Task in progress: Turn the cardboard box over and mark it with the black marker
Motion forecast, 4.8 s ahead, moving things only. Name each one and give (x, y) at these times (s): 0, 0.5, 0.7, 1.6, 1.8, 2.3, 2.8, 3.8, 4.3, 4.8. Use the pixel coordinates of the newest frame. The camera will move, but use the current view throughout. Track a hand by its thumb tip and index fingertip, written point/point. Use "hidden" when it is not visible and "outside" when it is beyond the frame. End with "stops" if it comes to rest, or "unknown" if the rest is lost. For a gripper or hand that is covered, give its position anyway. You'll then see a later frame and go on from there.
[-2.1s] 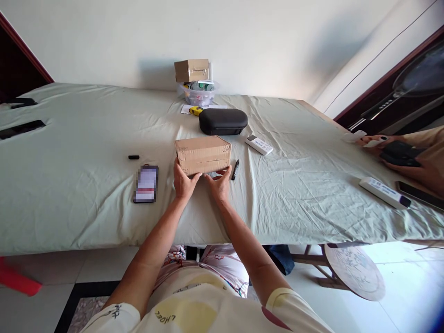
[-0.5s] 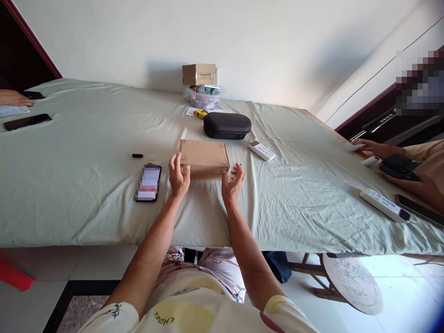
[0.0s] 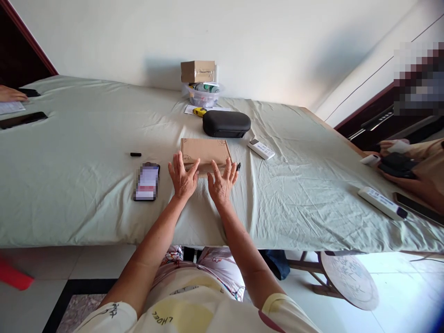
left hand: (197, 171)/(199, 160) (197, 173)/(203, 162) (196, 173)/(203, 163) (204, 174)/(204, 165) (203, 174)/(205, 166) (199, 172)/(203, 165) (191, 169)/(194, 162) (189, 166)/(192, 160) (186, 166)/(190, 160) (182, 165)/(183, 160)
right hand: (210, 174)/(211, 161) (213, 175)/(213, 162) (224, 175)/(224, 162) (206, 180)/(200, 170) (207, 179)/(200, 171) (209, 179)/(204, 168) (220, 175)/(218, 164) (220, 177)/(221, 164) (215, 181)/(216, 173) (219, 175)/(223, 164)

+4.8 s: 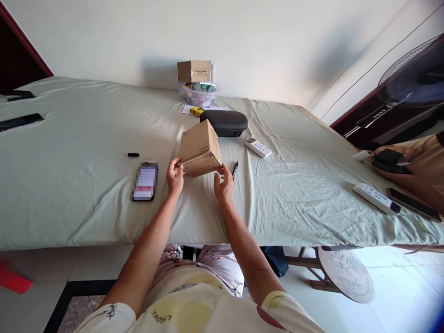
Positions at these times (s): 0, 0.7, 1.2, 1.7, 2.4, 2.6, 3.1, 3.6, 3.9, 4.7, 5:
taped brown cardboard box: (200, 149) (206, 151) (203, 152) (201, 152) (191, 148) (193, 149) (201, 151) (212, 156) (213, 159) (202, 157) (201, 157)
left hand: (180, 164)/(181, 159) (188, 173)/(186, 170) (195, 173)/(184, 154) (191, 172)/(187, 154) (186, 165)/(170, 151) (190, 166)/(171, 151) (201, 173)/(179, 151) (202, 178)/(186, 152) (198, 179)/(186, 152) (188, 169)/(177, 149) (184, 166)/(176, 149)
right hand: (217, 174)/(220, 163) (213, 174)/(220, 158) (212, 175)/(220, 160) (207, 177)/(216, 161) (202, 184)/(205, 167) (201, 182)/(200, 173) (205, 180)/(201, 173) (213, 174)/(215, 161) (229, 169)/(239, 156) (222, 174)/(226, 163) (223, 173)/(226, 164)

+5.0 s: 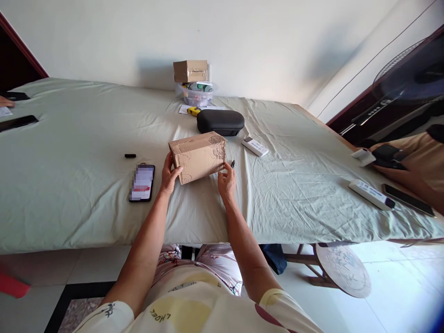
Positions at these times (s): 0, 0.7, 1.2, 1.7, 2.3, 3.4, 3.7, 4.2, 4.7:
left hand: (181, 166)/(173, 149) (185, 165)/(171, 153) (198, 174)/(177, 154) (191, 168)/(171, 155) (173, 162)/(173, 161) (179, 171)/(176, 167) (193, 173)/(173, 159) (193, 173)/(170, 157) (177, 170)/(170, 157)
right hand: (220, 172)/(223, 163) (214, 172)/(224, 163) (204, 173)/(226, 160) (221, 171)/(223, 161) (224, 169)/(223, 168) (218, 177)/(217, 175) (208, 175)/(223, 165) (206, 174)/(226, 163) (219, 175)/(219, 165)

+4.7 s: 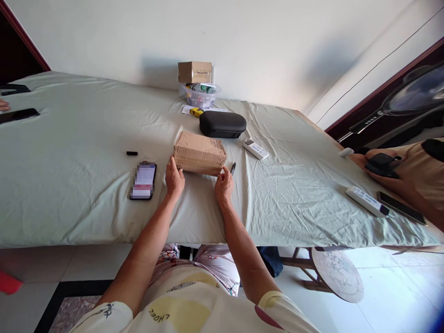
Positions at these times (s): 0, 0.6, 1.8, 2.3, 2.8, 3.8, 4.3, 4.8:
taped brown cardboard box: (200, 154) (197, 153) (208, 148) (212, 148) (212, 147) (208, 148) stops
left hand: (179, 170)/(172, 156) (173, 164)/(169, 154) (194, 171)/(187, 155) (196, 175)/(193, 163) (194, 175)/(195, 160) (189, 173)/(190, 165) (192, 171)/(188, 165) (195, 170)/(190, 162)
right hand: (220, 176)/(220, 166) (213, 174)/(220, 166) (215, 176)/(215, 172) (217, 170)/(229, 158) (215, 167)/(229, 152) (207, 179)/(219, 163) (205, 179)/(211, 170) (207, 177)/(212, 174)

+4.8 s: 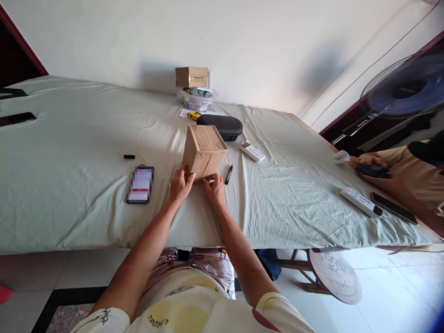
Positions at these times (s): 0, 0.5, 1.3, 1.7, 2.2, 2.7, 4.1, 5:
left hand: (193, 173)/(187, 165) (193, 173)/(189, 166) (189, 173)/(187, 167) (190, 161)/(180, 144) (195, 151)/(194, 139) (194, 150)/(193, 141) (192, 174)/(186, 159) (187, 178)/(188, 167)
right hand: (205, 180)/(209, 176) (206, 179)/(210, 177) (205, 179)/(208, 175) (209, 181)/(208, 173) (207, 180)/(206, 173) (221, 175)/(219, 168) (223, 179)/(217, 175) (233, 177)/(235, 170)

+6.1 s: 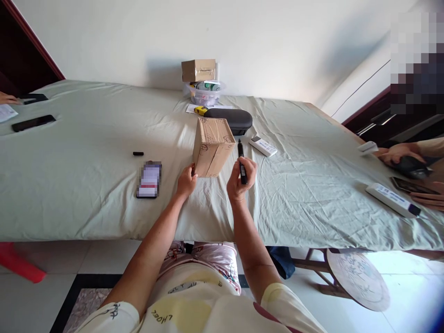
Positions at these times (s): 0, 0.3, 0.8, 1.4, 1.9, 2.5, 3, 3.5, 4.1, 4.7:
black marker: (241, 161) (245, 166) (241, 168) (253, 168) stops
smartphone with lit screen: (149, 180) (149, 180) (150, 177) (155, 178) (187, 173) (200, 176) (168, 167) (147, 179) stops
left hand: (193, 176)/(195, 164) (185, 174)/(186, 161) (154, 177)/(138, 173) (160, 187)/(143, 182) (199, 185)/(173, 170) (210, 184)/(183, 173) (177, 180)/(154, 169) (155, 184)/(138, 179) (209, 169)/(195, 153) (207, 172)/(203, 167)
right hand: (237, 164)/(237, 156) (237, 166)/(239, 160) (228, 171)/(231, 165) (240, 165)/(241, 159) (223, 173)/(218, 171) (207, 199)/(202, 197) (204, 199)/(192, 191) (214, 176)/(210, 176) (230, 165)/(238, 158) (226, 167)/(228, 158)

